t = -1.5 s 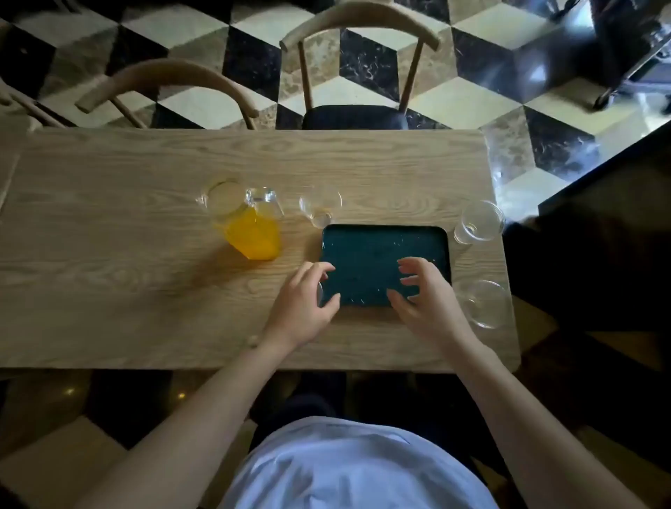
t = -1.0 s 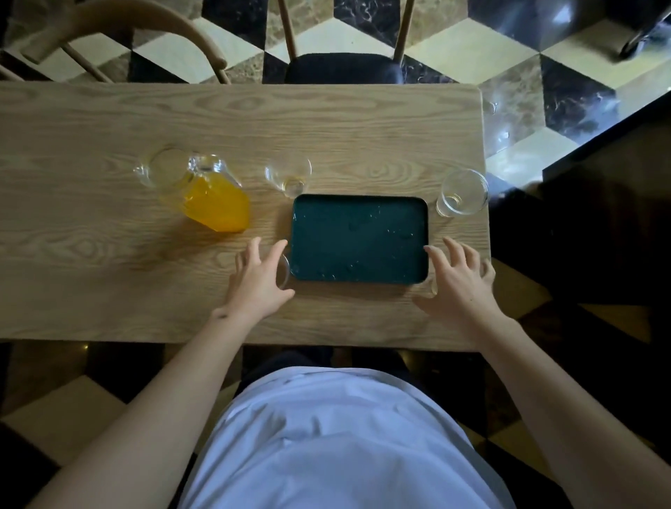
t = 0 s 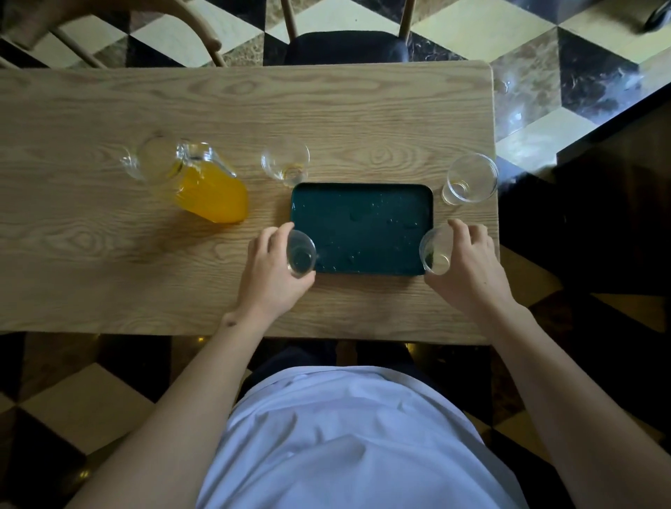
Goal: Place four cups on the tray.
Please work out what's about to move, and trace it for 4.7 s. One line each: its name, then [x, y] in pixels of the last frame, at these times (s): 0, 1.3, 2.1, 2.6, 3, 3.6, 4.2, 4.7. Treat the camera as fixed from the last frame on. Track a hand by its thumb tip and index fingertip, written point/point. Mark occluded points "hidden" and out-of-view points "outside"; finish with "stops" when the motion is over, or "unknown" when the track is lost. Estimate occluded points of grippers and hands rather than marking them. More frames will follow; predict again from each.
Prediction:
clear plastic cup: [296, 254] [326, 252] [320, 255] stops
clear plastic cup: [441, 251] [394, 255] stops
clear plastic cup: [286, 161] [286, 161] [286, 161] [295, 159] [318, 163] [336, 188] [335, 184] [330, 186]
clear plastic cup: [470, 179] [470, 179] [470, 179] [463, 180] [426, 169] [386, 185] [388, 186] [395, 185]
left hand: [313, 271]/[289, 223] [342, 274]/[324, 220] [310, 183]/[296, 134] [308, 177]/[285, 132] [335, 183]/[299, 137] [347, 211]/[323, 168] [347, 208]/[326, 155] [275, 173]/[270, 164]
right hand: [429, 273]/[452, 219] [391, 281]/[398, 229] [433, 199]/[450, 144] [446, 199]/[466, 153] [415, 194]/[429, 137] [370, 218]/[384, 156] [371, 216]/[386, 156] [326, 204]/[349, 137]

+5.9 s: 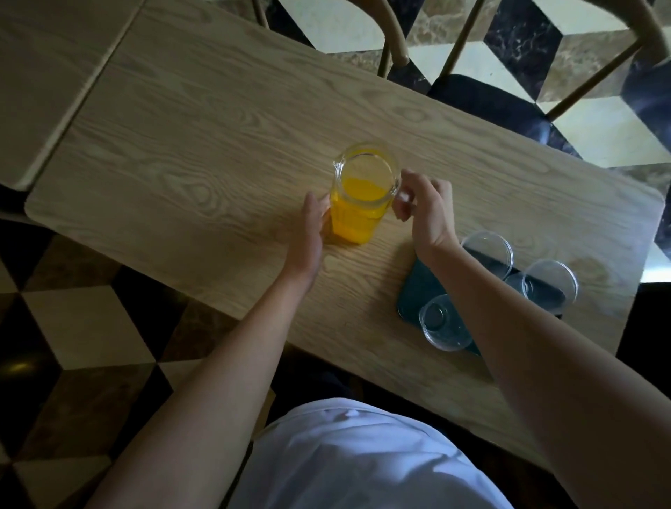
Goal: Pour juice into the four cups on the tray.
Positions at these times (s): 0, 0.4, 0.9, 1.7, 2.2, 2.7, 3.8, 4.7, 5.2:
ribbed glass pitcher: [362, 197] [358, 186] [538, 166] outside [650, 457] [591, 443] [588, 452] [589, 455] [592, 458]
left hand: [311, 198]/[333, 194] [312, 186]/[344, 185] [462, 153]/[464, 128] outside [566, 411]/[595, 410] [525, 413]/[552, 415] [522, 421]/[560, 426] [525, 423]/[564, 430] [528, 424]/[567, 431]
right hand: [403, 174]/[405, 206] [400, 172]/[403, 200] outside outside outside [660, 413]/outside [622, 391]/[633, 447] [606, 376]/[618, 431] [606, 376]/[616, 432]

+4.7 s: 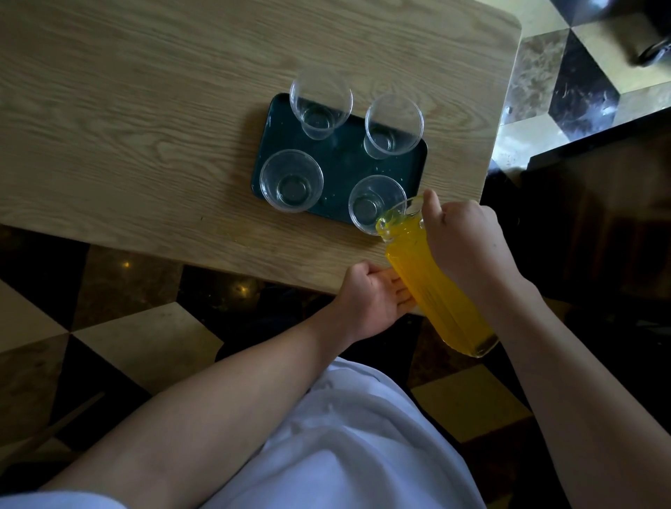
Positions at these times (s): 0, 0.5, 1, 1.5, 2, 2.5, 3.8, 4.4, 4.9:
ribbed glass pitcher: [437, 280] [438, 282] [438, 282] [437, 282] [436, 282] [436, 280] [436, 278] [445, 271] [466, 250]
left hand: [388, 270]/[425, 269] [389, 270]/[426, 269] [390, 270]/[427, 269] [390, 271]/[427, 270] [388, 271]/[424, 270] [390, 269]/[425, 268] [385, 265]/[422, 267] [391, 257]/[420, 256] [406, 232]/[437, 230]
right hand: [427, 186]/[444, 241] [427, 186]/[442, 242] [427, 188]/[440, 242] [428, 191]/[442, 243] [429, 191]/[441, 242] [428, 190]/[439, 239] [434, 196]/[439, 228] [471, 213]/[469, 176] [486, 160]/[485, 190]

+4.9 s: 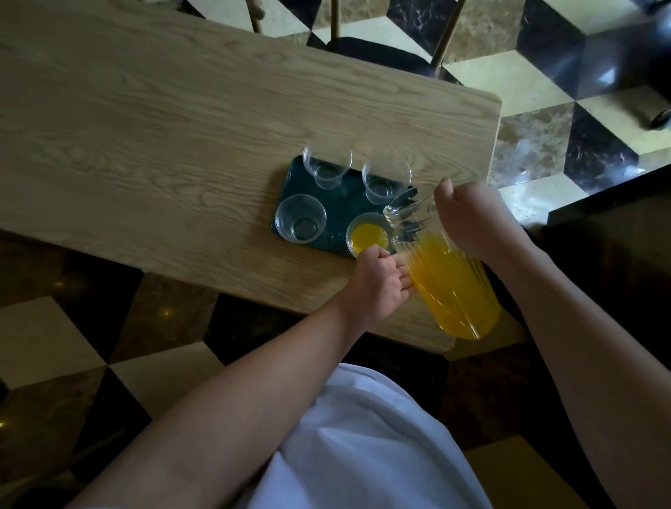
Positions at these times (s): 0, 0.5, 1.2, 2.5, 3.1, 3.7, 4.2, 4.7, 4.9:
ribbed glass pitcher: [443, 272] [445, 238] [449, 227] [446, 225] [447, 225] [450, 224] [450, 225] stops
left hand: [393, 258]/[423, 259] [396, 232]/[424, 233] [397, 226]/[430, 225] [395, 227]/[426, 225] [396, 225]/[427, 226] [397, 224]/[428, 224] [398, 225]/[430, 225] stops
right hand: [448, 194]/[449, 218] [448, 155]/[460, 186] [448, 155]/[433, 123] [447, 156]/[436, 131] [437, 152]/[439, 142] [443, 157]/[441, 150] [448, 161]/[440, 144] [441, 164]/[437, 127] [446, 166]/[442, 143]

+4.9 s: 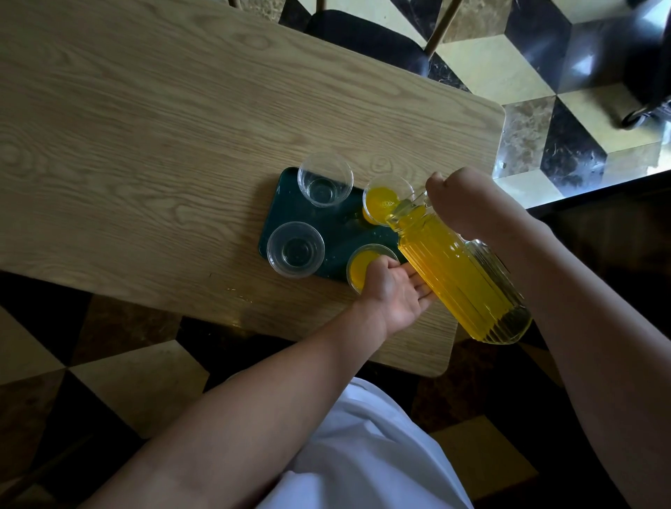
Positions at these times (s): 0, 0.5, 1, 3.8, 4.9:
ribbed glass pitcher: [460, 271] [456, 272] [445, 262] [396, 229] [403, 231]
left hand: [402, 265]/[433, 264] [395, 266]/[424, 264] [388, 255]/[409, 258] unknown
right hand: [460, 205]/[455, 175] [455, 210]/[459, 180] [442, 164]/[455, 199] [352, 136]/[364, 160] [357, 142]/[367, 166]

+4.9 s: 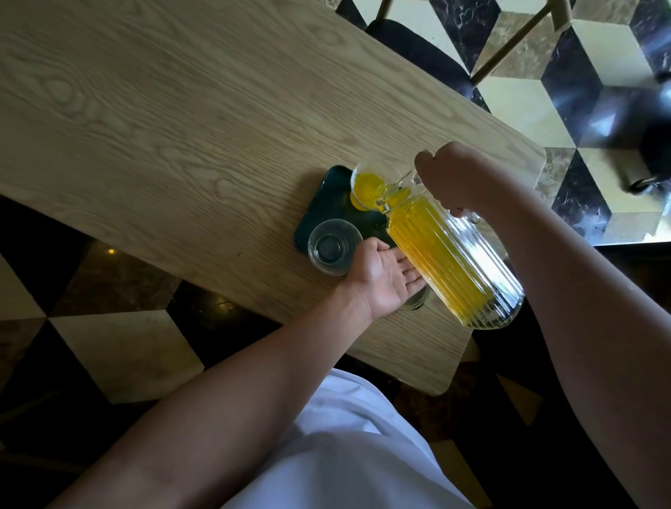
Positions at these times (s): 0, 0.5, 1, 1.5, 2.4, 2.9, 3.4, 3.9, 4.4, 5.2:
ribbed glass pitcher: [451, 253] [446, 248] [447, 254] [420, 295] [411, 318] [411, 319] [411, 319] [411, 318] [413, 320] [416, 315]
left hand: [395, 250]/[425, 255] [389, 240]/[415, 245] [390, 246]/[407, 252] [368, 287]/[381, 283] [355, 310]/[388, 309] [357, 312]/[389, 309] [356, 312]/[371, 313] [355, 312]/[367, 313] [356, 314]/[374, 313] [350, 309]/[384, 309]
right hand: [428, 159]/[436, 184] [434, 147]/[440, 176] [442, 151]/[444, 182] [419, 196]/[431, 239] [397, 242]/[403, 219] [388, 247]/[391, 222] [389, 251]/[386, 221] [379, 248]/[376, 229] [374, 244]/[377, 259] [408, 264]/[394, 250]

